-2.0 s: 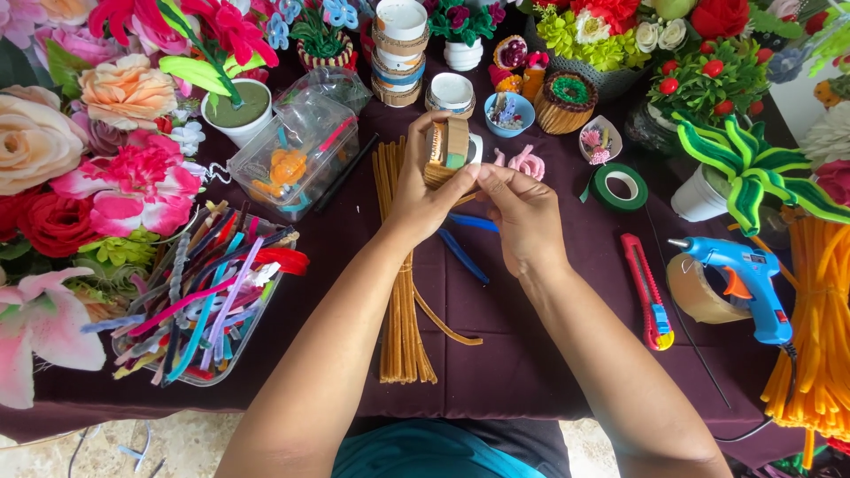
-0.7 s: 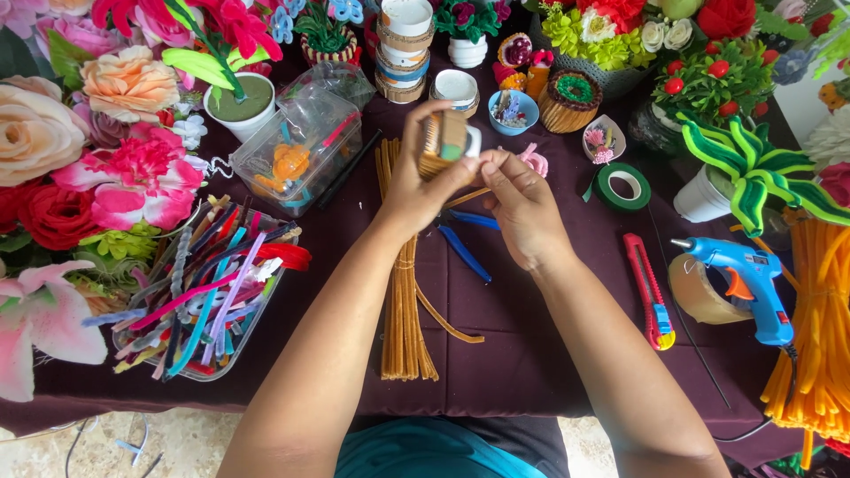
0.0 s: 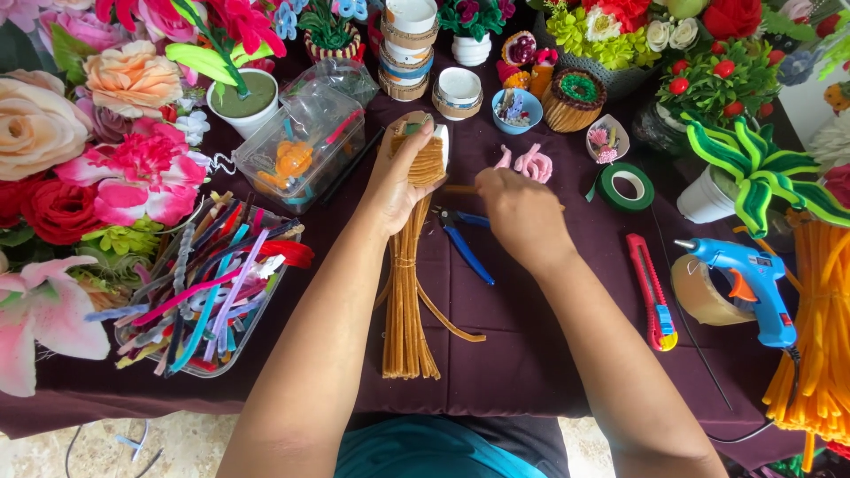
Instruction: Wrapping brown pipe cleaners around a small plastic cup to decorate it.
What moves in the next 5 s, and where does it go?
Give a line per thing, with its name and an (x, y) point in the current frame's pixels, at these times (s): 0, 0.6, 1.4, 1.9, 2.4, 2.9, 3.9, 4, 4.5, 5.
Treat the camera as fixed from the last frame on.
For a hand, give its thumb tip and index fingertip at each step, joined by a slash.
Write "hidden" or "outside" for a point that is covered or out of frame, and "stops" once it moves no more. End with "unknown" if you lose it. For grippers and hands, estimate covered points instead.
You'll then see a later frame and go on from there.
small plastic cup wrapped in brown pipe cleaners: (422, 150) (451, 150) (453, 155) (466, 196) (468, 201) (470, 197) (449, 152) (449, 151) (457, 152) (455, 159)
short brown pipe cleaner: (467, 190) hidden hidden (498, 251) (489, 253) (484, 248) (486, 182) (475, 172) hidden hidden
left hand: (430, 121)/(424, 119) (481, 172)/(456, 125) (475, 163)/(459, 124) (486, 208)/(493, 164) (489, 222)/(493, 170) (488, 229)/(490, 167) (469, 162)/(455, 119) (467, 158)/(456, 119) (452, 136)/(462, 124) (473, 165)/(464, 138)
right hand: (483, 189)/(487, 189) (482, 168)/(481, 165) (484, 172)/(477, 169) (484, 183)/(478, 174) (478, 200)/(472, 185) (480, 206)/(474, 193) (469, 192)/(479, 171) (470, 182)/(472, 171) (480, 173)/(473, 165) (486, 172)/(481, 172)

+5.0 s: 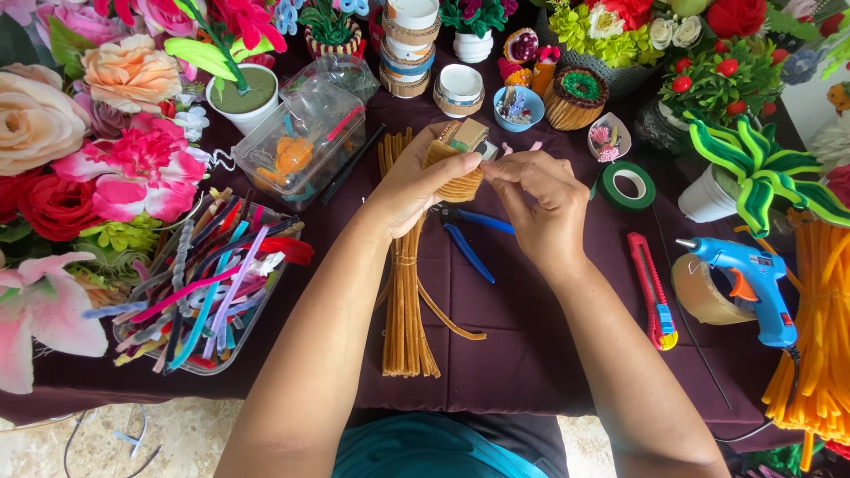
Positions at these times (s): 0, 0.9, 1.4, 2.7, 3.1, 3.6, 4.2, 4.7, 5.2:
small plastic cup wrapped in brown pipe cleaners: (457, 157) (411, 126) (425, 128) (409, 125) (423, 132) (463, 155) (464, 143) (472, 143) (472, 147)
blue-handled cutting pliers: (464, 234) (484, 196) (472, 181) (473, 183) (462, 233) stops
short brown pipe cleaner: hidden (453, 107) (485, 121) hidden hidden (500, 201) stops
left hand: (475, 163)/(466, 135) (418, 111)/(411, 109) (447, 117)/(428, 93) (417, 119)/(397, 92) (428, 116)/(429, 103) (479, 161)/(470, 117) (490, 160)/(469, 105) (499, 167)/(473, 108) (498, 167)/(475, 106)
right hand: (488, 170)/(484, 170) (482, 216)/(491, 199) (469, 195)/(454, 196) (463, 199)/(480, 182) (463, 222)/(473, 201) (491, 167)/(486, 170) (482, 158)/(479, 166) (490, 165)/(492, 168) (486, 170)/(484, 173)

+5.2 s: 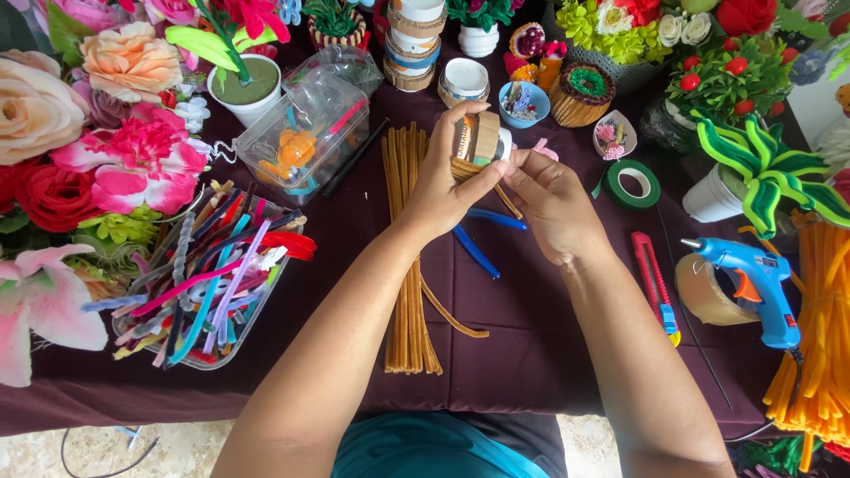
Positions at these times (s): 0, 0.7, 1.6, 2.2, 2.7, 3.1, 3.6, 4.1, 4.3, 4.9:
small plastic cup wrapped in brown pipe cleaners: (479, 142) (456, 139) (470, 161) (466, 170) (467, 175) (469, 184) (472, 183) (478, 191) (479, 190) (477, 177)
short brown pipe cleaner: (506, 199) (496, 184) (482, 154) (471, 149) (469, 146) (470, 145) (474, 142) hidden hidden hidden
left hand: (505, 163)/(483, 101) (461, 134)/(459, 96) (494, 166)/(475, 129) (490, 153)/(483, 148) (487, 154)/(483, 160) (488, 152)/(483, 177) (495, 150)/(488, 173) (507, 197)/(495, 163) (506, 200)/(496, 162) (490, 215)/(490, 146)
right hand: (493, 166)/(490, 169) (511, 194)/(507, 188) (493, 170)/(493, 162) (490, 189)/(485, 172) (489, 188)/(487, 179) (493, 176)/(484, 177) (498, 177)/(494, 181) (499, 174)/(496, 169) (500, 175)/(496, 168) (489, 200)/(492, 189)

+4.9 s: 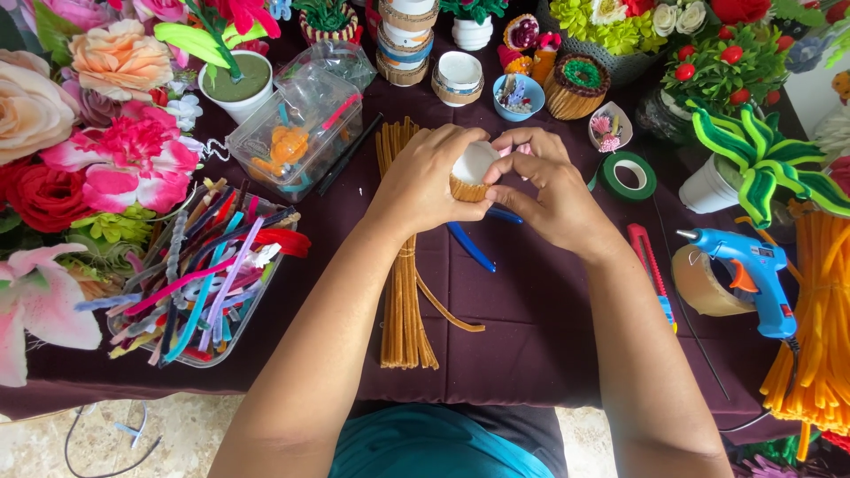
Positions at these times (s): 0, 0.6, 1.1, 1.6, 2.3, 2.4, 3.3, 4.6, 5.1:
small plastic cup wrapped in brown pipe cleaners: (473, 171) (442, 150) (448, 159) (448, 160) (447, 158) (446, 154) (457, 142) (459, 131) (459, 132)
long brown pipe cleaner: hidden hidden hidden hidden (643, 245) (663, 188) (487, 152) (473, 137) (471, 138)
left hand: (487, 209)/(486, 139) (465, 163)/(452, 129) (473, 170)/(460, 131) (470, 175)/(454, 128) (465, 165)/(454, 134) (465, 162)/(454, 130) (456, 123)/(466, 106) (482, 141)/(458, 97) (483, 140)/(461, 99)
right hand: (485, 194)/(488, 182) (440, 238)/(435, 241) (409, 293)/(407, 298) (395, 308)/(391, 311) (817, 136)/(831, 138) (739, 86)/(765, 65) (488, 153)/(487, 138) (498, 160)/(482, 147) (494, 161)/(480, 147)

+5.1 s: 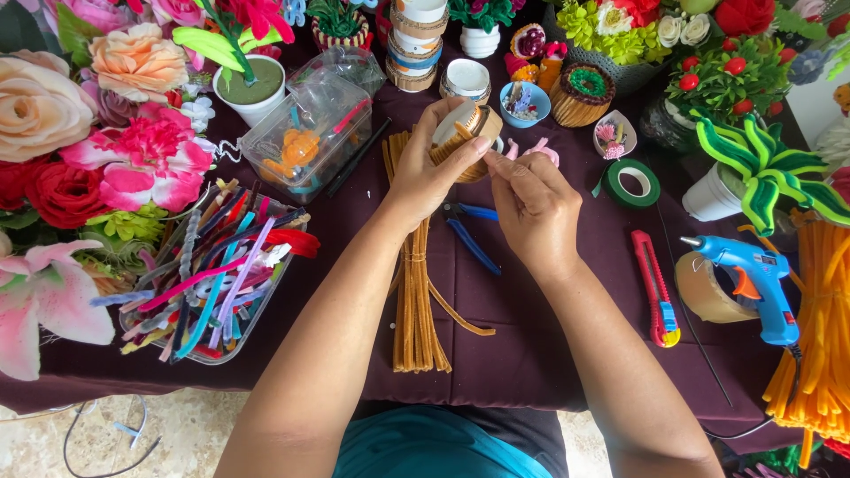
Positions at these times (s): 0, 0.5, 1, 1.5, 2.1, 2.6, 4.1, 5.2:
small plastic cup wrapped in brown pipe cleaners: (466, 137) (467, 139) (458, 143) (468, 172) (474, 167) (447, 135) (428, 128) (431, 128)
blue-handled cutting pliers: (469, 228) (469, 228) (469, 228) (469, 228) (469, 228) (469, 228) (462, 221) (478, 175)
long brown pipe cleaner: (478, 143) (476, 142) (514, 208) (522, 279) (519, 290) (523, 235) (542, 87) (552, 111)
left hand: (490, 145)/(469, 105) (492, 149)/(474, 109) (478, 140)/(468, 112) (494, 171)/(491, 157) (503, 191)/(495, 146) (471, 134)/(452, 103) (437, 105)/(428, 104) (447, 128)/(439, 100)
right hand: (500, 166)/(487, 152) (502, 167)/(487, 155) (509, 147)/(505, 141) (487, 155)/(468, 136) (492, 173)/(486, 166) (478, 169)/(496, 132) (457, 257)/(479, 204) (478, 173)/(469, 192)

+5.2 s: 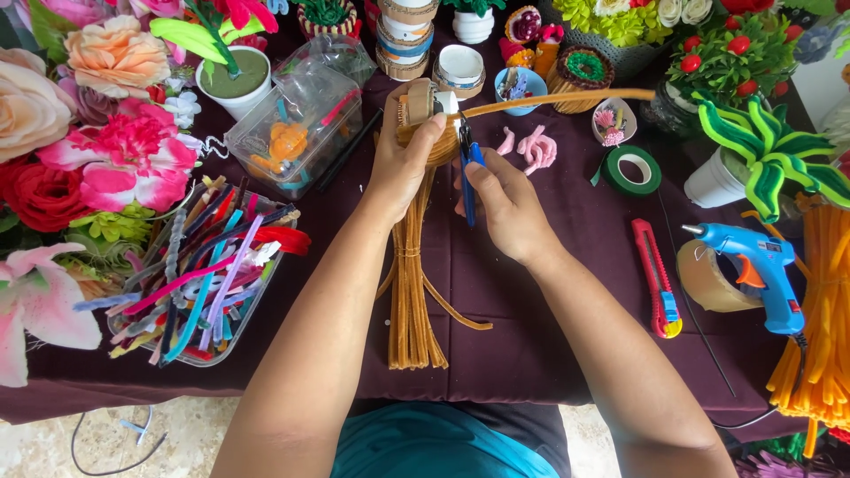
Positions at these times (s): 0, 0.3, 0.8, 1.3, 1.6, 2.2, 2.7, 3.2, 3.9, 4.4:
small plastic cup wrapped in brown pipe cleaners: (422, 119) (425, 120) (404, 111) (432, 122) (455, 133) (458, 131) (458, 129) (461, 132) (458, 129) (451, 130)
blue-handled cutting pliers: (470, 167) (470, 169) (477, 162) (462, 229) stops
long brown pipe cleaner: (547, 98) (554, 103) (492, 187) stops
left hand: (438, 119)/(429, 90) (439, 120)/(428, 91) (412, 106)/(399, 89) (451, 123)/(434, 85) (478, 148)/(466, 94) (483, 148)/(459, 92) (484, 146)/(451, 84) (489, 155)/(465, 90) (487, 153)/(462, 86) (461, 132)/(450, 72)
right hand: (471, 165)/(462, 184) (472, 164)/(457, 181) (463, 174)/(485, 160) (484, 152)/(476, 148) (494, 143)/(484, 147) (491, 139)/(488, 145) (479, 149)/(482, 153) (481, 154)/(476, 161) (475, 148)/(470, 155) (493, 145)/(482, 144)

